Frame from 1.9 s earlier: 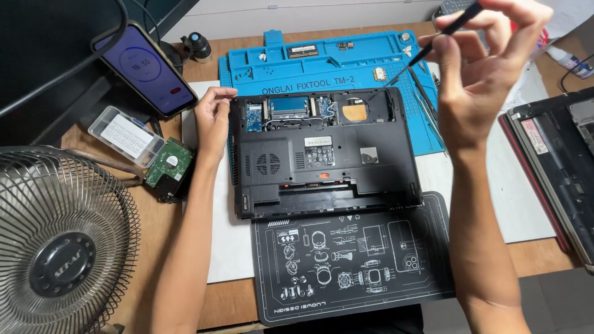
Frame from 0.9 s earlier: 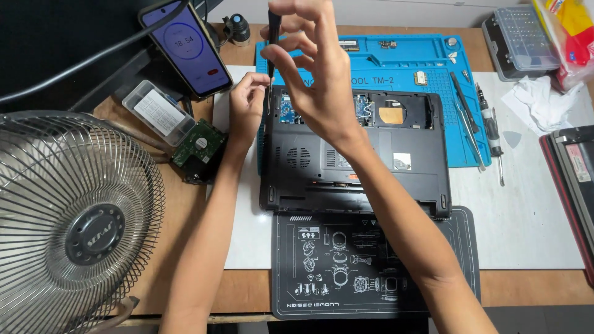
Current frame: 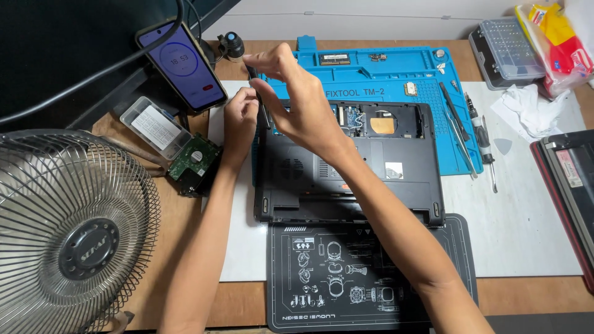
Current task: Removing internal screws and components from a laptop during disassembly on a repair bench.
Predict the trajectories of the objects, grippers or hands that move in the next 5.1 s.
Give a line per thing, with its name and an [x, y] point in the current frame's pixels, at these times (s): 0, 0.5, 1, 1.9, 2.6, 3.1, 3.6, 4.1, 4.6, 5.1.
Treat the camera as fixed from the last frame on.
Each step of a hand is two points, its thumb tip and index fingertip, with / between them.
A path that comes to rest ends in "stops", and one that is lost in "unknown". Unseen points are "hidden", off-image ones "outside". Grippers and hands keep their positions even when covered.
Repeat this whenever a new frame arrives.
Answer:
black precision screwdriver with blue cap: [257, 90] [270, 85] [275, 84] [272, 91] [271, 90] [272, 91] [268, 89] [265, 89] [290, 54] [278, 64]
left hand: [253, 102]/[261, 102] [254, 101]/[265, 96] [255, 100]/[264, 97] [255, 103]/[261, 105] [255, 103]/[263, 105] [254, 103]/[261, 106] [252, 105]/[251, 112] [253, 106]/[263, 105] [254, 102]/[265, 99] [254, 103]/[266, 97]
right hand: [257, 83]/[251, 64] [255, 89]/[275, 69] [261, 83]/[281, 71] [261, 81]/[274, 74] [261, 81]/[271, 77] [258, 84]/[277, 72] [254, 92]/[264, 73] [254, 89]/[255, 61] [292, 46]/[312, 20] [277, 65]/[285, 39]

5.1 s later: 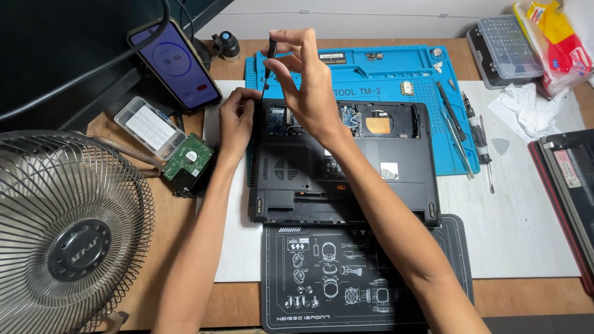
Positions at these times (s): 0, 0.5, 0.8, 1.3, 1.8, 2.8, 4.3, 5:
black precision screwdriver with blue cap: [269, 63] [313, 47] [365, 52] [382, 55] [358, 64] [314, 56] [295, 73] [298, 79]
left hand: [248, 102]/[260, 97] [249, 102]/[262, 96] [252, 101]/[265, 97] [289, 92]/[292, 86] [330, 93]/[338, 78] [313, 66]/[317, 59] [301, 89]/[303, 90] [299, 95]/[307, 92]
right hand: [268, 64]/[276, 37] [306, 39]/[322, 9] [363, 25]/[374, 9] [376, 34]/[401, 38] [352, 43]/[367, 39] [319, 37]/[317, 19] [288, 64]/[304, 52] [287, 78]/[307, 63]

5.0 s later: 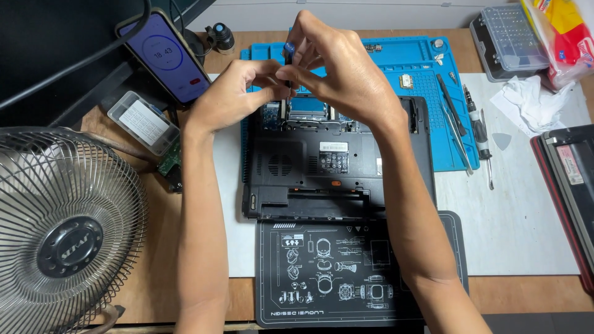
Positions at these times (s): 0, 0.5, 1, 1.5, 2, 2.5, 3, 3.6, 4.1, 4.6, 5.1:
black precision screwdriver with blue cap: [289, 74] [291, 76] [311, 114] [316, 160] [314, 159] [306, 162] [313, 167] [308, 168] [308, 170] stops
left hand: [290, 91]/[299, 88] [287, 93]/[304, 87] [314, 132]/[319, 126] [310, 179]/[315, 162] [307, 177]/[311, 169] [305, 179]/[307, 175] [307, 181]/[312, 179] [305, 182]/[309, 181] [306, 184]/[306, 180] [304, 187]/[299, 179] [304, 187]/[300, 179]
right hand: [276, 74]/[296, 58] [279, 74]/[299, 59] [302, 99]/[338, 92] [321, 164]/[339, 139] [315, 162]/[340, 144] [306, 167]/[323, 143] [313, 168]/[321, 151] [312, 170]/[312, 162] [308, 175]/[319, 162] [310, 176]/[319, 164] [310, 172]/[314, 159]

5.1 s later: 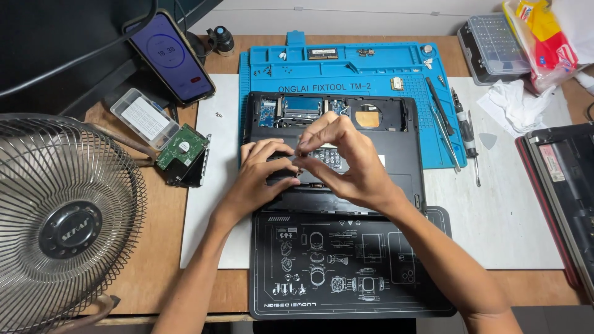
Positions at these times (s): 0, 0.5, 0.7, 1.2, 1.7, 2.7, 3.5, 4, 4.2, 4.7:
black precision screwdriver with blue cap: [301, 161] [303, 151] [306, 151] [314, 142] [315, 137] [338, 124] [389, 78] [372, 128] [380, 143] [379, 160]
left hand: [298, 182]/[294, 174] [300, 183]/[294, 174] [300, 180]/[294, 177] [295, 170]/[293, 170] [293, 165]/[290, 165] [287, 154]/[285, 154] [275, 74]/[271, 78] [323, 88]/[323, 86] [356, 144]/[369, 139] [371, 171]/[379, 174]
right hand: [301, 160]/[305, 147] [309, 152]/[311, 133] [313, 152]/[318, 132] [323, 144]/[336, 122] [319, 139]/[343, 112] [344, 120]/[389, 100] [393, 70]/[429, 50] [371, 125]/[391, 97] [382, 142]/[404, 114] [377, 160]/[403, 145]

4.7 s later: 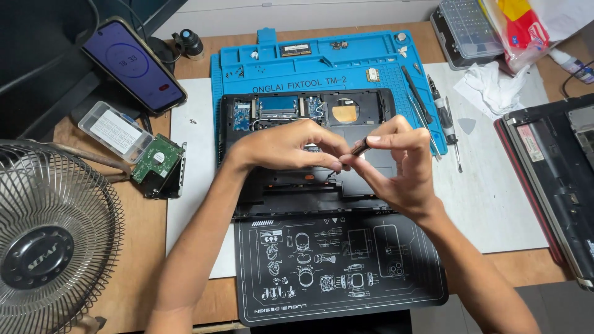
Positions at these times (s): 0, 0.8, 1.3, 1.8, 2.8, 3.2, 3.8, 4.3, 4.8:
black precision screwdriver with blue cap: [351, 157] [352, 157] [352, 159] [351, 155] [347, 154] [388, 132] [400, 111] [408, 108] [428, 104]
left hand: [344, 168]/[353, 171] [359, 171]/[367, 170] [352, 169]/[358, 164] [355, 182]/[354, 161] [337, 191]/[344, 167] [335, 168]/[331, 166] [300, 110]/[310, 110] [240, 72]/[237, 76] [244, 72]/[242, 72]
right hand: [349, 157]/[372, 141] [368, 153]/[378, 143] [343, 165]/[371, 146] [354, 157]/[374, 146] [356, 154]/[370, 128] [405, 126]/[453, 113] [423, 105]/[466, 95] [430, 104]/[469, 97] [449, 101]/[492, 98]

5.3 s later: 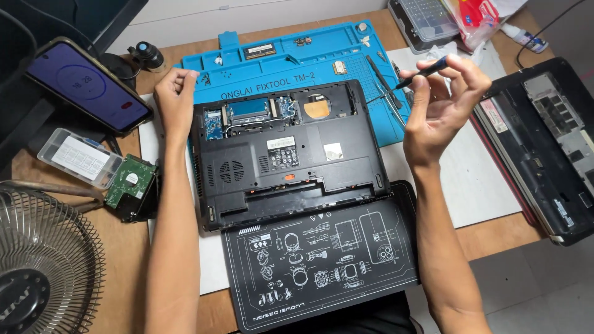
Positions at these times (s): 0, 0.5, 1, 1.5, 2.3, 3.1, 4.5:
black precision screwdriver with blue cap: [408, 82] [388, 79] [375, 99] [310, 125] [397, 111] [389, 126] [425, 131]
right hand: [422, 74]/[449, 64] [390, 64]/[421, 48] [382, 81]/[419, 63] [316, 118]/[331, 99] [388, 133]/[391, 120] [374, 147]/[378, 142] [403, 138]/[402, 121]

